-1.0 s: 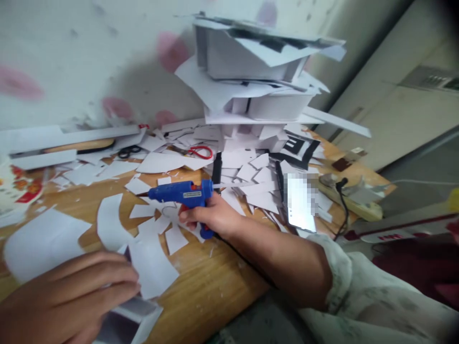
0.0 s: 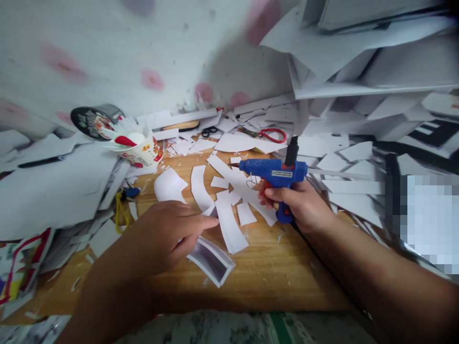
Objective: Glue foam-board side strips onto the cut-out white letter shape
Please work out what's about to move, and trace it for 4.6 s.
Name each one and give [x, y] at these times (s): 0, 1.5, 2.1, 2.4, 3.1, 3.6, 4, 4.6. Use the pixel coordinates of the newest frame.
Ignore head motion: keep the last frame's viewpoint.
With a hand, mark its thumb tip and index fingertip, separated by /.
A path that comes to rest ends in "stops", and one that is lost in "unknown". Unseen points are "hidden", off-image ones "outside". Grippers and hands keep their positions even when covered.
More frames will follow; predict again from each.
blue hot glue gun: [278, 174] [261, 196] [261, 198] [263, 194] [262, 197] [271, 197] [285, 169] [288, 165]
right hand: [262, 192]/[263, 192] [258, 219]/[260, 216] [261, 220]/[261, 218] [262, 217]/[263, 214] [261, 219]/[264, 217] [273, 219]/[273, 215] [273, 190]/[276, 189] [273, 184]/[274, 183]

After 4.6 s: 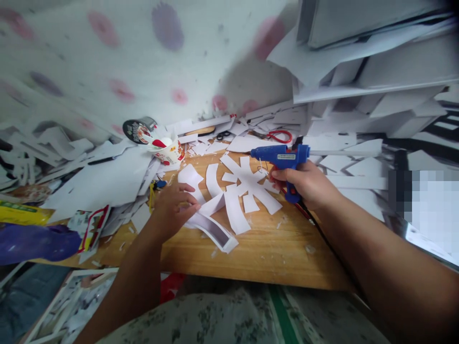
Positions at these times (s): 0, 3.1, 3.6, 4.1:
blue hot glue gun: [284, 158] hidden outside hidden

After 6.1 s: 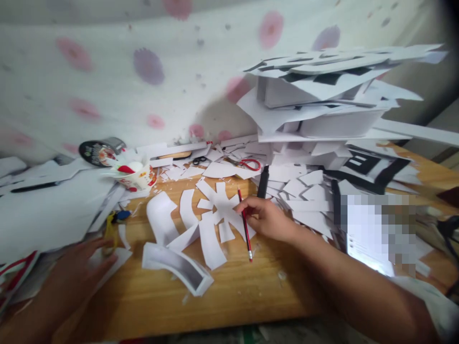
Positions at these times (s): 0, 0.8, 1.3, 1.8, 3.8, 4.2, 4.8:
red pencil: [245, 225] [251, 211] [251, 212] [250, 214] [242, 212] [242, 212] [243, 216]
long white foam-board strip: [172, 150] [172, 150] [172, 150] [172, 150] [185, 150] [168, 141] [134, 122]
right hand: [250, 219]/[240, 216] [250, 207]/[248, 201] [251, 209]/[246, 204] [250, 210]/[244, 207] [244, 216]/[236, 219] [243, 214]/[235, 220] [244, 218]/[234, 221]

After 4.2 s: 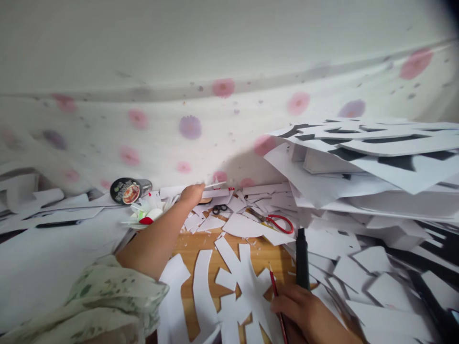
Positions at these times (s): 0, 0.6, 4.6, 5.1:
red pencil: [278, 306] [281, 315] [272, 334] [272, 334]
black utility knife: [302, 259] [302, 259] [302, 259] [309, 269]
long white foam-board strip: [192, 185] [165, 169] hidden hidden
right hand: [283, 316]/[271, 324] [286, 323]/[270, 326] [309, 293]/[297, 280] [306, 296]/[295, 288]

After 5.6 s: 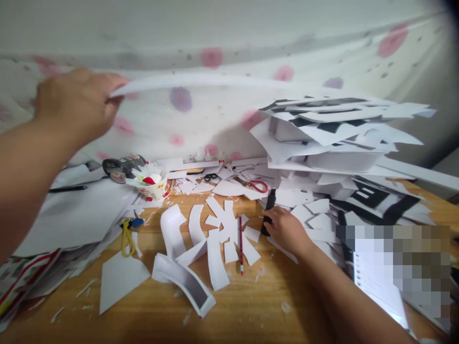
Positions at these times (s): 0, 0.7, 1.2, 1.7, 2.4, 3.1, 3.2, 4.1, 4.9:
black utility knife: [268, 212] [269, 223] [228, 178] [239, 210] [253, 229] stops
long white foam-board strip: [194, 81] [207, 142] [252, 145] [238, 118] [264, 122] [248, 149] [253, 159] [265, 226] hidden
left hand: [118, 92]/[116, 81] [182, 163]/[168, 140] [190, 171]/[177, 153] [179, 153]/[160, 131] [159, 152]/[150, 132] [162, 158]/[160, 139] [164, 161]/[164, 143] [192, 178]/[173, 146] [219, 115]/[202, 76]
right hand: [267, 221]/[261, 216] [264, 232]/[258, 226] [224, 189]/[225, 163] [239, 218]/[237, 195] [292, 162]/[283, 150] [295, 147]/[291, 134] [282, 191]/[275, 190] unknown

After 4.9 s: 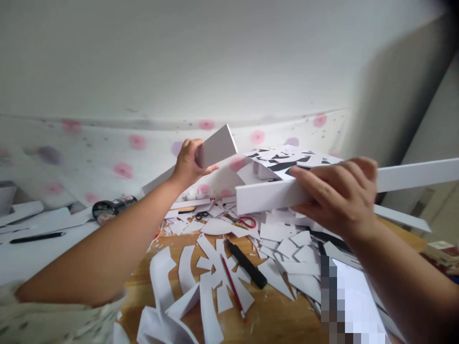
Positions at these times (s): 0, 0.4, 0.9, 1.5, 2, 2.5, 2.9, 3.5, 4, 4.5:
long white foam-board strip: [344, 184] [331, 196] [294, 210] [242, 191] [218, 201] [200, 208] [232, 217] [193, 227] [207, 217] [201, 206]
shorter white foam-board strip: [194, 162] [192, 205] [242, 225] stops
left hand: [216, 167]/[205, 145] [238, 206]/[236, 194] [222, 237]/[230, 236] [211, 260]/[214, 268] [224, 319]/[231, 264] [162, 239]/[160, 233] [173, 244]/[171, 238] [204, 261]/[202, 236] [216, 278]/[215, 236] [215, 265]/[211, 231]
right hand: [292, 201]/[296, 164] [291, 212]/[290, 179] [251, 229]/[240, 219] [230, 241]/[218, 223] [216, 274]/[224, 227] [244, 276]/[233, 249] [254, 262]/[239, 244] [222, 308]/[218, 259] [219, 307]/[221, 253] [229, 287]/[224, 254]

